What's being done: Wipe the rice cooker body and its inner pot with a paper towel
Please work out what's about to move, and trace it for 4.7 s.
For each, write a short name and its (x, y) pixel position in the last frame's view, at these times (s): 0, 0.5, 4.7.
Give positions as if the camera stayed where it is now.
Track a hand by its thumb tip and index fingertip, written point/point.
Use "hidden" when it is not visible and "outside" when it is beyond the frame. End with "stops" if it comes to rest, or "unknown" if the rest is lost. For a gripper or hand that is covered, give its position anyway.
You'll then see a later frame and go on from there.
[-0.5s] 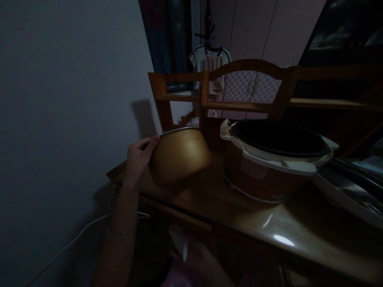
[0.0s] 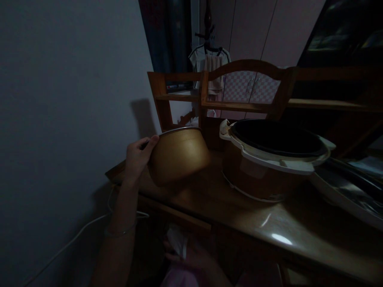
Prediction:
gold inner pot: (178, 156) (176, 155) (180, 173)
white paper towel: (177, 241) (175, 259) (175, 250)
left hand: (157, 138)/(153, 150) (154, 137)/(150, 150) (155, 171)/(151, 179)
right hand: (182, 239)/(173, 240) (179, 259)/(176, 261) (213, 235)/(194, 207)

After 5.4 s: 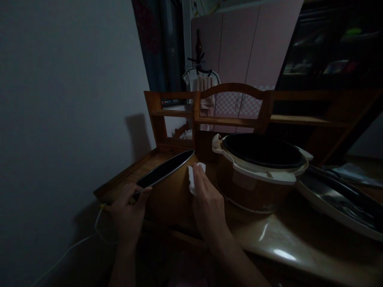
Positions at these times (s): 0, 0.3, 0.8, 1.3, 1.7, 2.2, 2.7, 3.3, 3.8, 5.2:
white paper towel: (195, 175) (203, 187) (203, 175) (190, 175) (192, 183) (192, 186) (195, 188) (192, 185) (200, 198) (185, 197)
left hand: (150, 186)/(144, 196) (152, 185)/(145, 195) (164, 177)/(156, 189) (153, 169)/(144, 185) (158, 167)/(148, 181) (156, 173)/(148, 186) (161, 172)/(152, 185) (154, 177)/(148, 188) (139, 180)/(138, 189) (149, 179)/(143, 190)
right hand: (203, 189)/(193, 165) (211, 208)/(200, 181) (199, 186)/(199, 166) (190, 196)/(187, 172) (197, 206)/(189, 181) (195, 209)/(188, 183) (198, 212)/(192, 184) (194, 209)/(190, 184) (204, 218)/(198, 195) (195, 225)/(184, 194)

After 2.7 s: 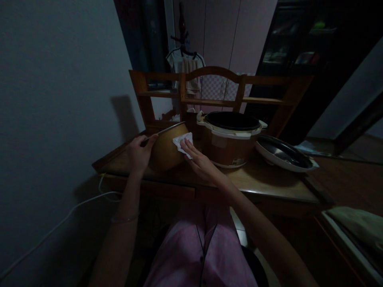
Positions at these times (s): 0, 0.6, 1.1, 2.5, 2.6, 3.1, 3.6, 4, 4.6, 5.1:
white paper towel: (183, 143) (181, 142) (187, 156) (176, 151) (179, 148) (189, 133) (174, 141) (184, 149) (185, 126) (180, 135)
left hand: (156, 135)/(149, 146) (151, 139)/(146, 149) (138, 143)/(137, 152) (147, 141)/(142, 152) (148, 141)/(142, 151) (149, 143)/(143, 155) (144, 140)/(140, 152) (145, 138)/(141, 150) (154, 141)/(147, 151) (157, 132)/(151, 143)
right hand: (186, 158)/(181, 142) (183, 158)/(179, 141) (191, 168)/(186, 153) (184, 169)/(175, 147) (187, 166)/(177, 145) (187, 138)/(186, 123) (173, 161)/(164, 141) (190, 166)/(182, 150) (184, 138)/(182, 124) (180, 152)/(176, 135)

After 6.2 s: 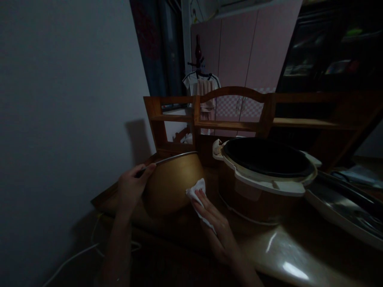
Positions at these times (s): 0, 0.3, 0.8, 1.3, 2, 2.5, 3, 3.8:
gold inner pot: (174, 183) (169, 185) (162, 189) (161, 191) (167, 188) (172, 191) (169, 192) (165, 193)
white paper towel: (197, 195) (206, 184) (187, 188) (185, 190) (191, 193) (194, 207) (218, 209) (192, 169)
left hand: (153, 165)/(149, 173) (141, 167)/(140, 175) (130, 172)/(133, 179) (153, 163)/(154, 176) (167, 177)/(155, 192) (165, 197)/(157, 207) unknown
right hand: (203, 222)/(193, 202) (209, 201)/(206, 183) (184, 215)/(181, 190) (183, 219)/(180, 194) (186, 221)/(184, 198) (189, 236)/(185, 213) (221, 216)/(219, 199) (195, 186)/(190, 164)

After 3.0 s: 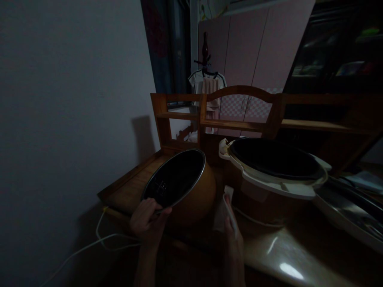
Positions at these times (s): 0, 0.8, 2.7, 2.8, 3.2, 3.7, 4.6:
gold inner pot: (176, 189) (172, 189) (171, 184) (170, 184) (169, 180) (170, 179) (170, 175)
white paper towel: (224, 208) (201, 167) (190, 164) (187, 163) (176, 169) (171, 183) (176, 197)
right hand: (227, 215)/(225, 198) (203, 184)/(198, 162) (190, 180)/(181, 163) (186, 182)/(176, 164) (178, 193)/(164, 178) (186, 199)/(166, 202) (190, 212)/(172, 217)

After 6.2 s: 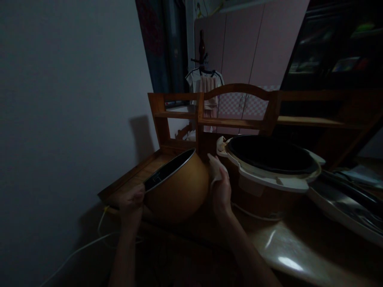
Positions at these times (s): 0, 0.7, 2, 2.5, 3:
gold inner pot: (177, 186) (174, 185) hidden (163, 194) (168, 195)
white paper towel: (215, 169) (189, 178) (216, 197) (190, 183) (196, 184)
right hand: (220, 169)/(214, 157) (191, 201)/(176, 185) (225, 185)/(215, 180) (172, 209)/(168, 180) (177, 207)/(174, 179)

